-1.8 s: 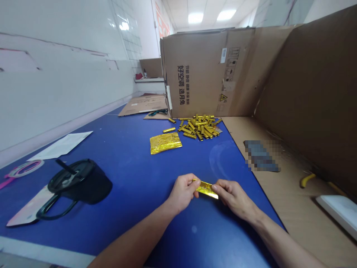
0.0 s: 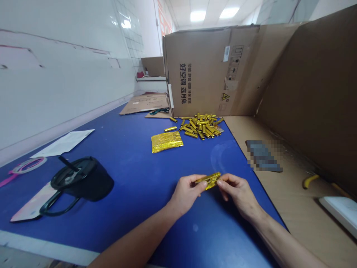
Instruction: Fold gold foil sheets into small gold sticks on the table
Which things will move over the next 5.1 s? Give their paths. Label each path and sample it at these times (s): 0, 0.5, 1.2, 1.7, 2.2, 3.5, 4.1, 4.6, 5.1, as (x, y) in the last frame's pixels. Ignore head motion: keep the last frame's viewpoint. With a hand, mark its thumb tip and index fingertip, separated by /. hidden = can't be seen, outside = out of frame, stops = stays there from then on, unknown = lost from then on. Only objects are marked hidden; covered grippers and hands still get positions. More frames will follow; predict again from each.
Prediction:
small gold foil sheet: (209, 181) (207, 184) (209, 187) (210, 190) (211, 189) (215, 190) (212, 190) (211, 188) (206, 186)
left hand: (206, 182)/(209, 178) (203, 178)/(208, 178) (209, 188)/(214, 180) (208, 188)/(214, 181) (210, 192)/(217, 178) (215, 200)/(222, 184) (212, 194)/(220, 184) (208, 189)/(214, 183) (206, 181)/(206, 182)
right hand: (218, 180)/(219, 186) (219, 181)/(216, 185) (216, 183)/(217, 190) (215, 184)/(220, 194) (219, 180)/(221, 184) (218, 177)/(219, 184) (218, 182)/(221, 187) (217, 182)/(216, 179) (213, 184)/(211, 181)

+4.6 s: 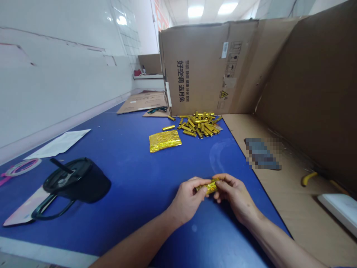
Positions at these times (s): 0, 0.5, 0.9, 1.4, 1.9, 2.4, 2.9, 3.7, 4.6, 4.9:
small gold foil sheet: (210, 188) (205, 185) (207, 181) (204, 181) (203, 186) (204, 187) (203, 183) (210, 182) (208, 183) (211, 180)
left hand: (207, 189)/(213, 183) (205, 180)/(205, 181) (204, 180)/(198, 175) (200, 178)/(200, 180) (200, 179)/(195, 180) (195, 180)/(199, 179) (196, 179)/(200, 176) (201, 180)/(198, 176) (199, 184)/(200, 179) (201, 184)/(203, 178)
right hand: (216, 181)/(215, 178) (211, 184)/(210, 181) (216, 179)/(216, 177) (216, 187)/(212, 185) (213, 190)/(203, 185) (213, 187)/(211, 182) (214, 181)/(214, 188) (219, 178)/(220, 184) (218, 181)/(218, 184) (221, 178)/(220, 180)

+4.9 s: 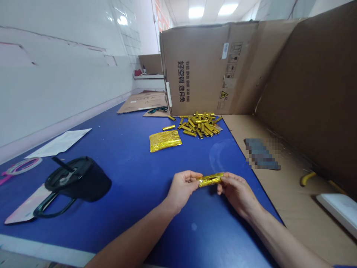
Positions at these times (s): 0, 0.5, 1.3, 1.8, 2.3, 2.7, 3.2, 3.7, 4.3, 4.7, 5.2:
small gold foil sheet: (210, 179) (212, 180) (213, 180) (214, 183) (214, 184) (211, 190) (211, 187) (213, 186) (214, 186) stops
left hand: (201, 183)/(203, 178) (202, 184)/(205, 181) (204, 187)/(208, 184) (205, 189)/(208, 186) (207, 189)/(205, 187) (210, 192)/(212, 190) (206, 192)/(215, 187) (208, 199)/(219, 186) (210, 200)/(220, 196) (209, 195)/(216, 192) (209, 197)/(212, 182)
right hand: (221, 177)/(220, 179) (221, 175)/(219, 179) (222, 174)/(221, 177) (220, 175)/(221, 178) (219, 175)/(219, 178) (215, 178)/(214, 180) (212, 180)/(212, 186) (215, 177)/(215, 183) (210, 181)/(215, 183) (209, 184)/(213, 185) (209, 185)/(213, 187)

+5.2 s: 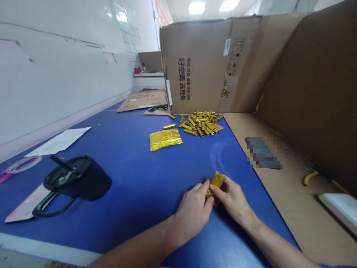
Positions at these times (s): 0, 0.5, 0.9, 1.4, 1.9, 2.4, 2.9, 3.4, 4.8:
small gold foil sheet: (216, 182) (213, 182) (213, 187) (213, 187) (213, 189) (208, 183) (214, 186) (214, 184) (209, 185)
left hand: (210, 197)/(213, 182) (205, 186)/(211, 176) (211, 192)/(217, 180) (212, 192)/(216, 180) (211, 190)/(218, 183) (208, 185)/(210, 177) (210, 190)/(216, 178) (210, 192)/(219, 179) (204, 180)/(205, 185)
right hand: (210, 184)/(214, 186) (221, 176)/(220, 175) (218, 179)/(218, 186) (217, 180)/(220, 184) (215, 181)/(218, 180) (218, 179)/(218, 178) (217, 180)/(221, 189) (219, 178)/(218, 184) (218, 180)/(214, 176)

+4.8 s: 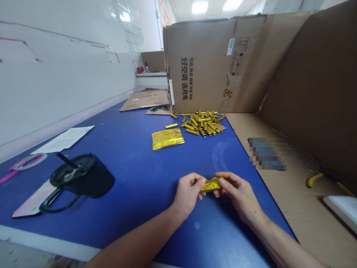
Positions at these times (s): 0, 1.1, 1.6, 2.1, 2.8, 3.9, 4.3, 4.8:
left hand: (206, 179)/(207, 185) (205, 184)/(212, 179) (213, 192)/(220, 185) (209, 185)/(213, 187) (208, 181)/(207, 182) (206, 178)/(203, 184) (206, 178)/(204, 185) (210, 183)/(207, 182)
right hand: (220, 180)/(216, 176) (217, 182)/(218, 190) (218, 183)/(222, 188) (215, 185)/(214, 186) (214, 187)/(212, 185) (222, 189)/(215, 191) (223, 188)/(218, 189) (222, 189)/(218, 193)

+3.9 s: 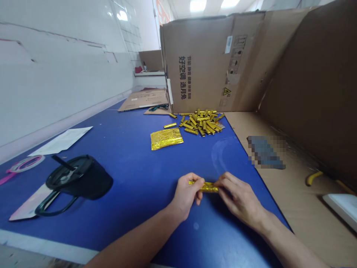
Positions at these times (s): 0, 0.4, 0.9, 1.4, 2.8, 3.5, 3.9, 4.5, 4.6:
small gold foil sheet: (206, 187) (207, 188) (207, 189) (205, 185) (213, 183) (216, 183) (213, 187) (208, 180) (208, 182)
left hand: (205, 178)/(202, 184) (205, 178)/(203, 185) (208, 182)/(206, 182) (203, 184)/(206, 181) (206, 185)/(214, 180) (209, 190)/(218, 183) (213, 193)/(216, 184) (205, 175)/(205, 177) (206, 176)/(206, 178)
right hand: (221, 189)/(214, 190) (222, 187)/(217, 189) (221, 189)/(217, 193) (218, 184)/(211, 175) (220, 179)/(216, 185) (221, 179)/(221, 184) (221, 179)/(223, 186) (221, 179)/(218, 175) (221, 179)/(218, 178)

